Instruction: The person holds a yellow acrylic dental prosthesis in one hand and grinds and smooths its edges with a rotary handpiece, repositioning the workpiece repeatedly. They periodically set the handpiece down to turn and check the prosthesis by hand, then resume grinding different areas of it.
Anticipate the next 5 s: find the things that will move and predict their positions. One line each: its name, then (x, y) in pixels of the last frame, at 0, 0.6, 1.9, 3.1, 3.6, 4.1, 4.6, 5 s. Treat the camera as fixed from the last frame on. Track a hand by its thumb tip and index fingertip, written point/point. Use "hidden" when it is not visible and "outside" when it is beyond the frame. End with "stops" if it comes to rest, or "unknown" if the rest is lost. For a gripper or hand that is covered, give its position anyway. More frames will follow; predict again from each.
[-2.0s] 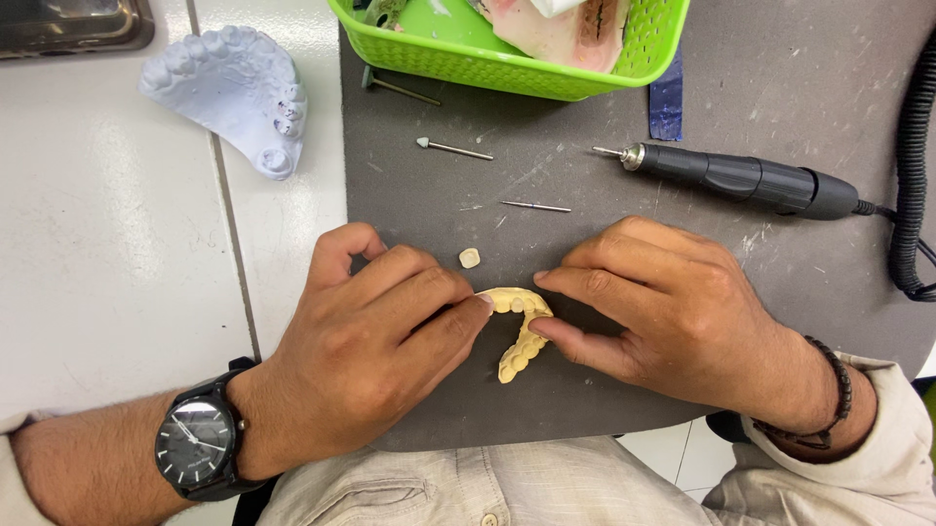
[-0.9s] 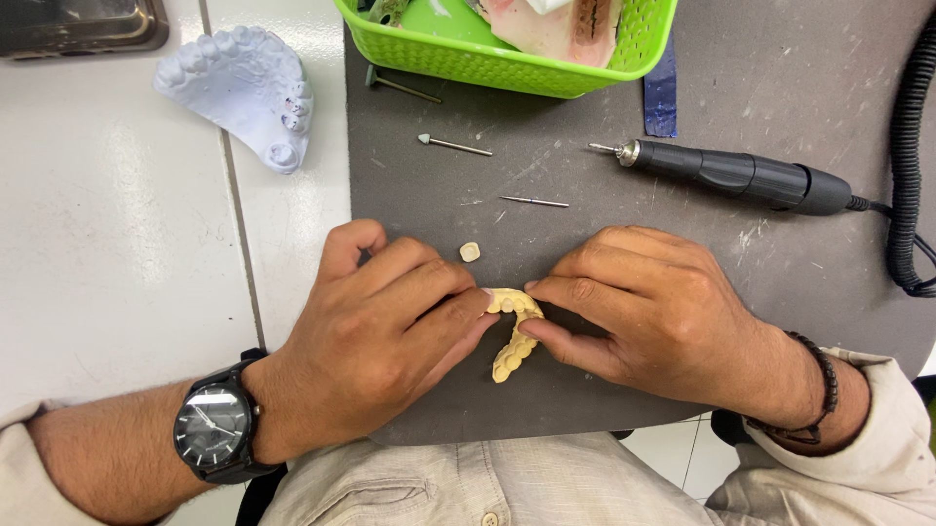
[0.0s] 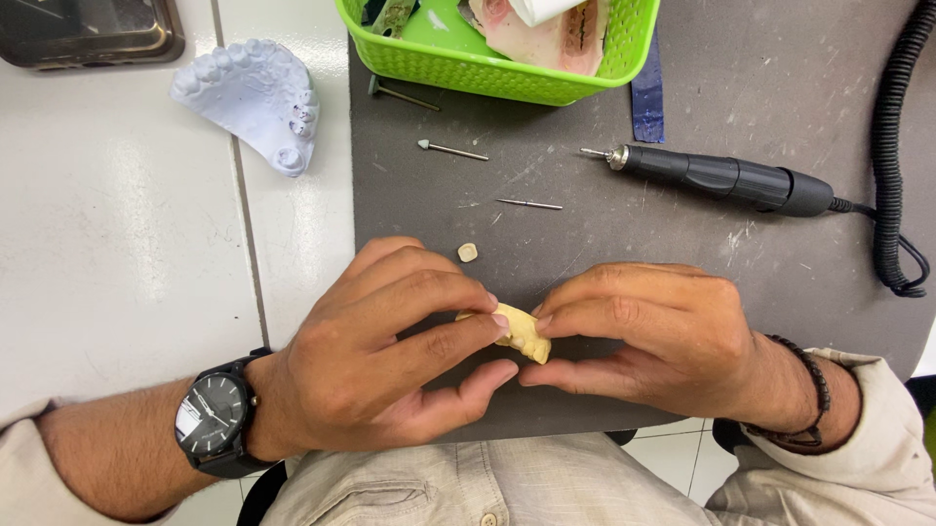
yellow dental arch model: (518, 330) (525, 334) (543, 332) (542, 328) (543, 330) (530, 302) (527, 275) (506, 276)
left hand: (499, 373)/(496, 331) (505, 360)/(500, 330) (491, 339)/(538, 285) (490, 341)/(527, 282) (490, 345)/(523, 297) (484, 351)/(513, 329) (495, 360)/(522, 253) (505, 370)/(517, 220)
right hand: (529, 376)/(550, 318) (522, 381)/(526, 289) (546, 341)/(573, 310) (543, 337)/(585, 303) (546, 340)/(583, 305) (550, 300)/(575, 288) (528, 329)/(572, 314) (531, 352)/(530, 316)

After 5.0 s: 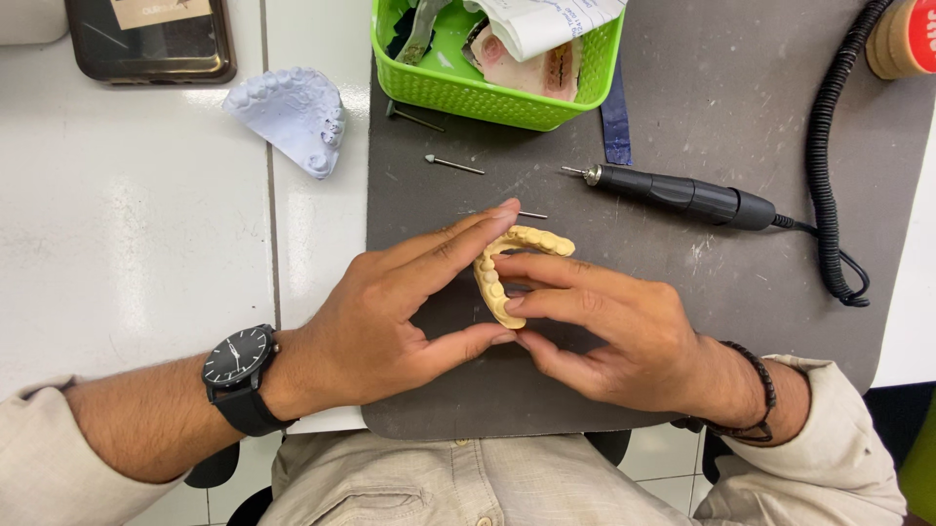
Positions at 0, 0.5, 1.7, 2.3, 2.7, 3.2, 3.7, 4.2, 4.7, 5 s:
yellow dental arch model: (500, 263) (511, 294) (522, 291) (529, 305) (526, 303) (517, 299) (508, 298) (515, 289) (546, 273) (544, 276)
small ivory tooth crown: hidden hidden hidden (516, 316) (510, 306) (504, 292) (502, 290) (507, 275) (535, 249) (533, 253)
left hand: (499, 351)/(510, 207) (479, 362)/(538, 255) (492, 309)/(512, 271) (498, 320)/(517, 284) (498, 320)/(517, 288) (484, 297)/(499, 262) (489, 301)/(498, 259) (488, 298)/(496, 250) (454, 270)/(495, 225) (449, 277)/(485, 233)
right hand: (522, 337)/(521, 297) (557, 293)/(556, 232) (539, 300)/(525, 266) (534, 327)/(531, 282) (526, 321)/(532, 280) (542, 315)/(533, 275) (536, 320)/(520, 268) (539, 306)/(525, 256) (562, 268)/(557, 226) (560, 271)/(554, 231)

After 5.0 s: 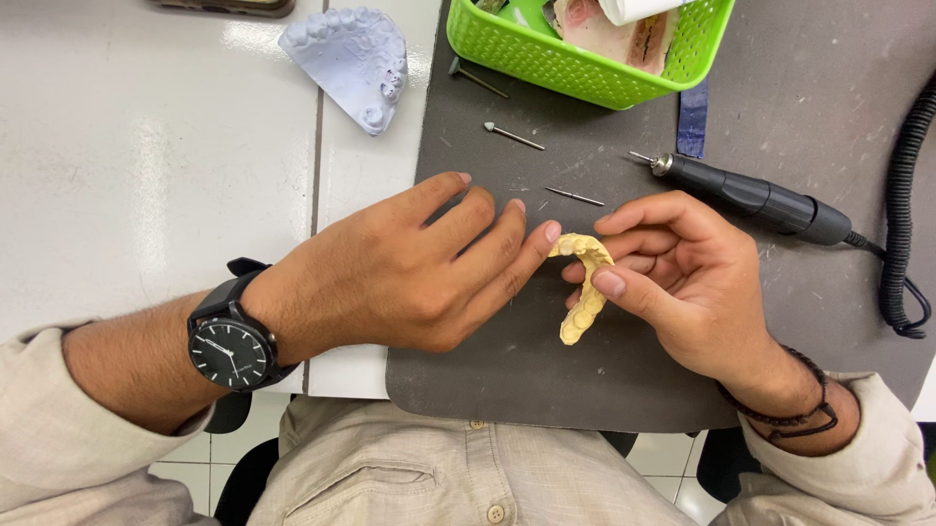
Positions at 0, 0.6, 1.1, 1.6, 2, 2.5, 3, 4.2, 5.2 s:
yellow dental arch model: (589, 273) (547, 273) (540, 244) (539, 244) (533, 249) (534, 245) (539, 242) (576, 277) (571, 288)
small ivory tooth crown: (581, 248) (538, 252) (525, 220) (526, 222) (520, 235) (520, 228) (524, 224) (567, 257) (564, 275)
left hand: (497, 265)/(542, 223) (518, 275)/(528, 237) (508, 246)/(509, 211) (505, 247)/(507, 213) (499, 260)/(504, 215) (499, 253)/(507, 208) (505, 246)/(513, 204) (536, 277)/(553, 232) (532, 301)/(543, 258)
right hand: (608, 271)/(607, 227) (582, 290)/(580, 238) outside/(934, 126) outside/(861, 343) (831, 451)/(763, 441) (888, 488)/(788, 450) outside/(799, 450) (631, 305)/(669, 250) (601, 306)/(593, 262)

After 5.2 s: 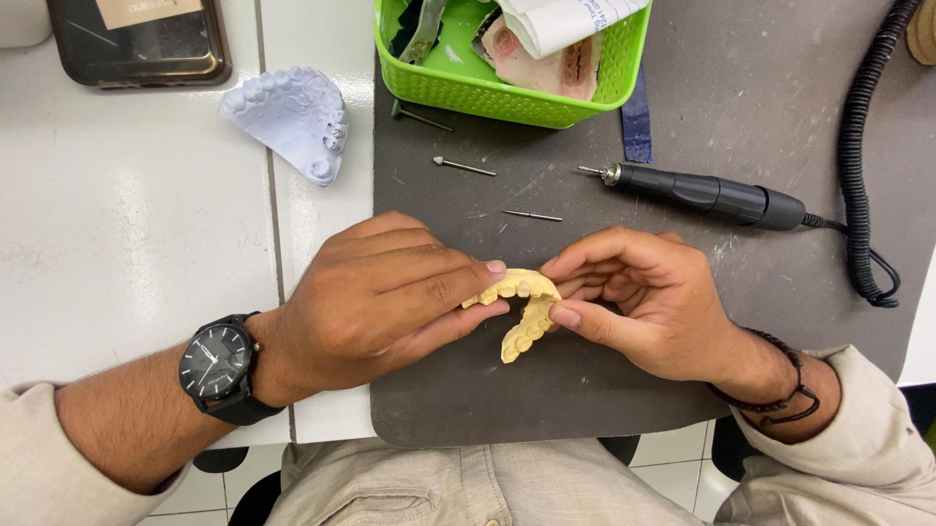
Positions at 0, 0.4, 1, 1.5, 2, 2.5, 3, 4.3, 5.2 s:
yellow dental arch model: (531, 301) (528, 272) (533, 253) (537, 269) (548, 281) (545, 281) (538, 275) (542, 285) (541, 287)
small ivory tooth crown: (522, 289) (514, 250) hidden hidden (533, 259) (533, 262) (532, 262) (530, 263) hidden
left hand: (492, 319)/(495, 278) (480, 254)/(413, 209) (467, 188)/(387, 154) (512, 260)/(529, 224) (514, 271)/(531, 241) (513, 270)/(532, 241) (510, 272)/(527, 236) (510, 273)/(528, 244) (527, 319)/(542, 197)
right hand: (564, 313)/(552, 271) (553, 263)/(540, 239) (554, 233)/(542, 213) (565, 272)/(554, 235) (579, 274)/(570, 241) (577, 277)/(568, 244) (571, 282)/(565, 246) stops

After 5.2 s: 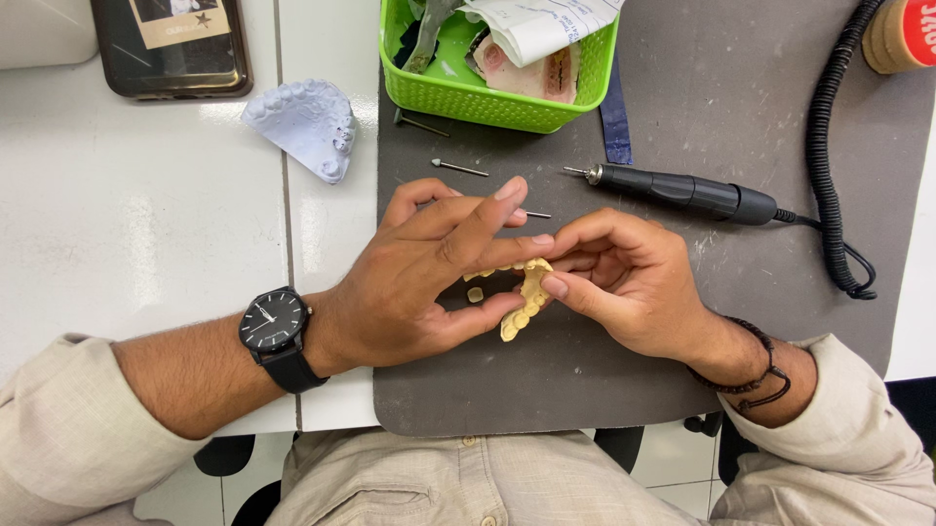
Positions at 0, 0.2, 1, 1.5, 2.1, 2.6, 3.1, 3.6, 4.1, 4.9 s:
black rotary handpiece: (682, 191) (682, 191) (682, 191) (682, 191) (682, 191) (682, 191) (680, 191) (682, 187) (667, 221) (629, 310)
small ivory tooth crown: hidden hidden hidden hidden hidden hidden (501, 235) (501, 238) (525, 271) (540, 308)
left hand: (516, 314)/(521, 196) (520, 318)/(515, 179) (512, 297)/(493, 143) (509, 299)/(506, 156) (509, 287)/(518, 198) (495, 254)/(507, 174) (492, 259)/(508, 240) (493, 259)/(504, 243) (509, 285)/(521, 264) (532, 328)/(543, 308)
right hand: (554, 281)/(551, 251) (557, 278)/(560, 245) (562, 281)/(566, 239) (560, 281)/(564, 239) (547, 292)/(552, 251) (595, 227)/(614, 198) (633, 207)/(641, 163) (631, 200)/(641, 160) (634, 235)/(619, 186) (557, 317)/(577, 283)

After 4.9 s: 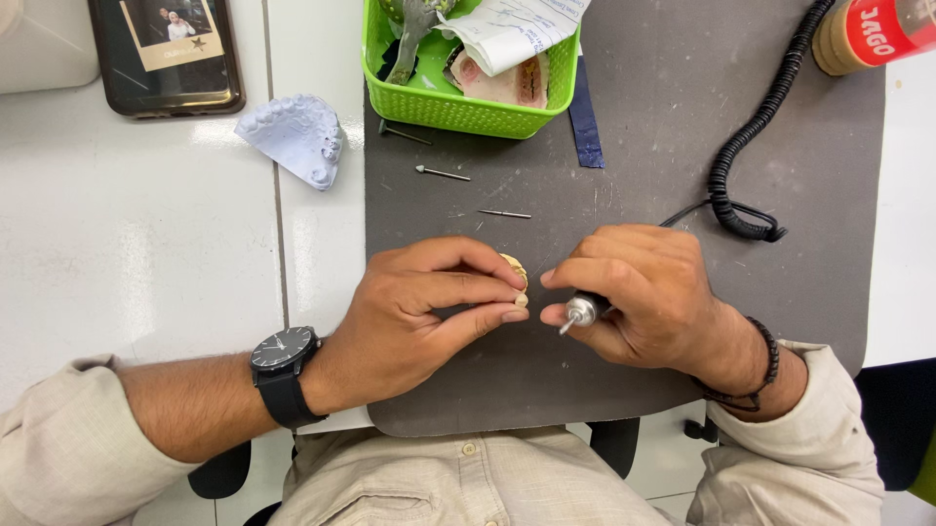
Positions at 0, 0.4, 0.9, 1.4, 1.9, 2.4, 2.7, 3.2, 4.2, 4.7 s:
black rotary handpiece: (603, 297) (598, 282) (621, 286) (624, 289) (626, 290) (626, 290) (632, 288) (631, 291) stops
small ivory tooth crown: (521, 300) (524, 311) (526, 319) (525, 316) (526, 320) (526, 322) stops
left hand: (514, 319)/(523, 300) (514, 330)/(522, 310) (509, 334)/(518, 315) (507, 331)/(520, 315) (509, 337)/(521, 318) (508, 338)/(520, 319) (510, 342)/(522, 324) stops
right hand: (537, 309)/(553, 274) (516, 342)/(560, 290) (497, 363)/(571, 309) (497, 363)/(569, 311) (498, 366)/(572, 313) (497, 369)/(572, 315) (497, 374)/(579, 316) (499, 375)/(585, 324) (494, 374)/(567, 320) (495, 377)/(577, 322)

